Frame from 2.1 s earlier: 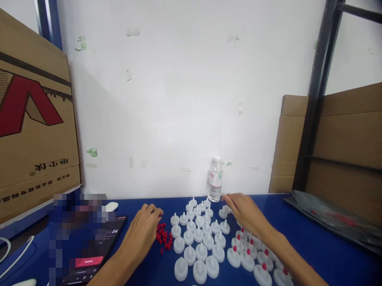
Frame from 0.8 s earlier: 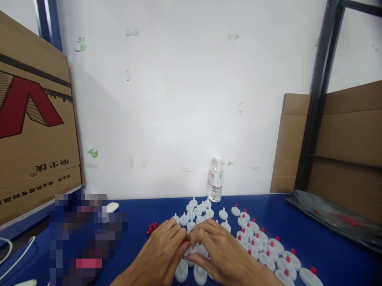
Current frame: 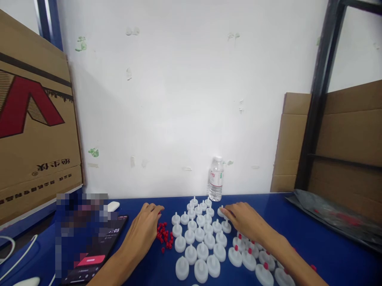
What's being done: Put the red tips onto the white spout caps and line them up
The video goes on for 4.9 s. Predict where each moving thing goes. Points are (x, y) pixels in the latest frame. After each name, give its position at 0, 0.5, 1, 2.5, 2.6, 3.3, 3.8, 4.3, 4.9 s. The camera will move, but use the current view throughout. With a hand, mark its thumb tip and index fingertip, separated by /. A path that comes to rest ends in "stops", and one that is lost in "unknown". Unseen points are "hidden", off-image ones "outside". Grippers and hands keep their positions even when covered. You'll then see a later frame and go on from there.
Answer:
white spout cap: hidden hidden (219, 204) (232, 218) stops
white spout cap: hidden hidden hidden (244, 217) (244, 218) (218, 211) (195, 228) (239, 208) (236, 213)
small red tip: hidden hidden hidden (245, 206) (245, 207) (211, 208) hidden hidden hidden
left hand: (157, 213)/(164, 212) (168, 220)/(170, 224) (171, 215)/(175, 214) (167, 220)/(170, 228) (167, 218)/(170, 227) (182, 233)/(185, 230) (180, 237)/(184, 249) (167, 219)/(168, 223) (163, 221)/(165, 227)
right hand: (221, 208)/(229, 223) (229, 200)/(230, 208) (217, 208)/(213, 205) (244, 213)/(247, 209) (242, 211)/(246, 209) (213, 210)/(209, 208) (199, 226)/(195, 225) (237, 204)/(237, 205) (246, 224)/(248, 221)

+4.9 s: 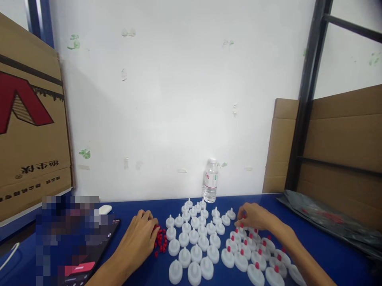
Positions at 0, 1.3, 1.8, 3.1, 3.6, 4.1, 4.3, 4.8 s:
white spout cap: (242, 224) (188, 231) (240, 196) (235, 216) stops
white spout cap: (252, 227) (252, 227) (252, 227) hidden (248, 226) (242, 213) (228, 199) (186, 247)
small red tip: (252, 220) (252, 220) hidden hidden hidden hidden (224, 195) (178, 242)
left hand: (157, 224)/(158, 230) (181, 229)/(179, 247) (166, 217)/(165, 225) (163, 225)/(169, 229) (161, 221)/(166, 228) (164, 221)/(168, 227) (170, 224)/(174, 227) (183, 244)/(184, 248)
right hand: (238, 224)/(241, 222) (183, 235)/(179, 230) (236, 194)/(237, 193) (235, 217)/(234, 213) (248, 225)/(251, 224) (245, 213)/(244, 211) (227, 200)/(226, 196) (184, 265)/(185, 244)

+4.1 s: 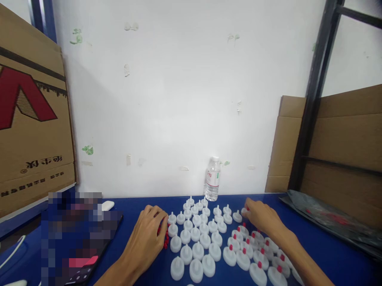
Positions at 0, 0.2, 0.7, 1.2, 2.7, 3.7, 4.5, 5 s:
white spout cap: (245, 212) (232, 198) (190, 244) (204, 215) hidden hidden hidden hidden
white spout cap: (243, 231) (243, 231) (243, 231) hidden (243, 230) (226, 201) hidden hidden
white spout cap: (238, 236) (238, 236) (238, 236) (238, 236) (238, 236) (238, 236) (236, 235) (211, 225)
small red tip: hidden (227, 193) (180, 239) hidden hidden hidden hidden hidden
small red tip: (239, 229) (239, 229) (239, 229) (239, 229) (239, 229) (239, 229) (236, 229) (204, 223)
left hand: (166, 217)/(170, 224) (172, 221)/(176, 224) (185, 241)/(186, 245) (178, 227)/(175, 247) (167, 220)/(170, 225) (169, 217)/(167, 234) (162, 221)/(172, 217) (181, 234)/(184, 231)
right hand: (248, 212)/(247, 210) (230, 198)/(229, 194) (186, 261)/(187, 241) (206, 219)/(201, 216) (245, 233)/(244, 231) (223, 200)/(220, 198) (238, 235)/(236, 232) (207, 225)/(203, 223)

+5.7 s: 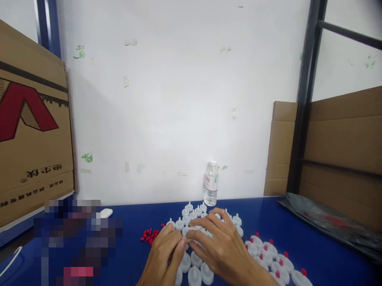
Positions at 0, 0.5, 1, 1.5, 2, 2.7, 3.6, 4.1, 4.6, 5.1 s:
white spout cap: (191, 236) (193, 239) (228, 215) (229, 220) (231, 226) (233, 235) stops
white spout cap: (230, 251) (230, 251) (230, 251) (230, 251) (231, 250) (193, 248) (229, 219) (226, 243) stops
white spout cap: (227, 264) (227, 264) (227, 264) (227, 264) (227, 264) (227, 264) (227, 264) (227, 264) (212, 233) (194, 252)
small red tip: (231, 243) (231, 243) (231, 243) (231, 243) (231, 242) (184, 247) hidden hidden hidden hidden
small red tip: (228, 255) (228, 255) (228, 255) (228, 255) (228, 255) (228, 255) (228, 255) (228, 255) (215, 223) (184, 251)
left hand: (182, 242)/(182, 259) (184, 247)/(186, 265) (165, 221)/(167, 226) (165, 227)/(169, 233) (160, 227)/(169, 228) (185, 248)/(186, 255) (163, 223)/(166, 234) (162, 228)/(169, 227) (171, 227)/(172, 233) (186, 252)/(186, 262)
right hand: (191, 237)/(190, 237) (193, 239)/(191, 243) (224, 206)/(225, 208) (225, 215)/(230, 224) (233, 252)/(231, 249) (191, 248)/(184, 246) (223, 220)/(223, 218) (226, 252)/(222, 238) (216, 226)/(215, 227) (190, 261)/(188, 247)

